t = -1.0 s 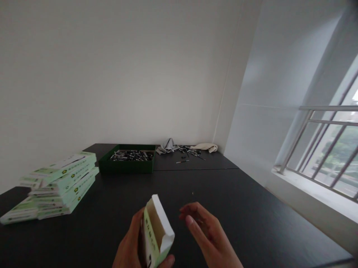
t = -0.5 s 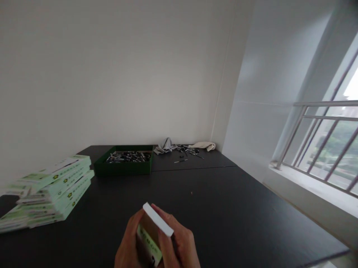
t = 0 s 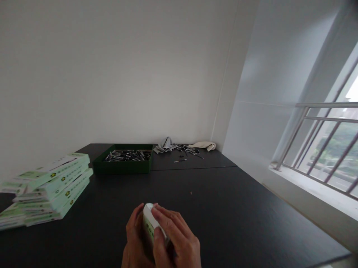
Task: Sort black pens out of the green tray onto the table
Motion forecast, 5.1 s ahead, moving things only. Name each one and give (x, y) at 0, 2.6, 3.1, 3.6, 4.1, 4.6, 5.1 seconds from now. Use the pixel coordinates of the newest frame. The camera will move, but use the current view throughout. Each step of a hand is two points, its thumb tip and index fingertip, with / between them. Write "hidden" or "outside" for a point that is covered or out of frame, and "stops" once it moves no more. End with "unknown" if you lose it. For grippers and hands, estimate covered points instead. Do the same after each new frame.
light green and white pen box: (152, 227) hidden hidden (6, 210) (6, 210) (6, 210) hidden
green tray of pens: (125, 159) (125, 159) (125, 159) (125, 159) (136, 160) (167, 161) (169, 168)

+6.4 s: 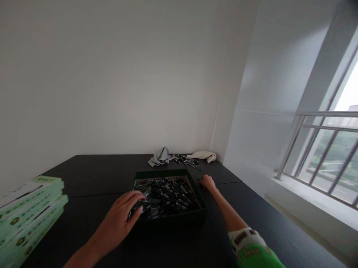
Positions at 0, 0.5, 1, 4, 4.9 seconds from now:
black pen: hidden hidden (141, 180) (115, 224) hidden
clear pen with black grip: hidden hidden hidden (161, 192) (169, 174)
left hand: (141, 208)/(146, 202) (161, 209)/(158, 205) (148, 181)/(150, 187) (116, 230)/(122, 222) (151, 190)/(155, 186)
right hand: (199, 181)/(201, 179) (193, 182)/(194, 179) (197, 177)/(198, 177) (162, 187)/(161, 187) (172, 184)/(173, 185)

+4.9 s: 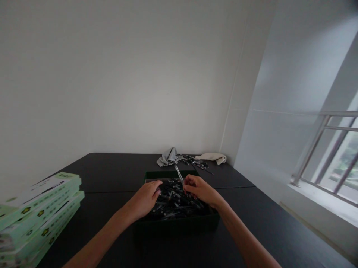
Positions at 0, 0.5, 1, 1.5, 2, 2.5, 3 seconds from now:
clear pen with black grip: (180, 176) (180, 173) (161, 182) (160, 185) (154, 185) (159, 218) (126, 195)
left hand: (162, 192)/(166, 187) (168, 204)/(171, 198) (166, 183)/(171, 187) (164, 183)/(166, 189) (157, 184)/(158, 181) (165, 220)/(168, 229) (131, 198)/(134, 198)
right hand: (183, 187)/(184, 188) (181, 184)/(183, 185) (164, 198)/(164, 206) (161, 201)/(163, 210) (166, 196)/(163, 199) (166, 204)/(167, 203) (156, 212)/(151, 210)

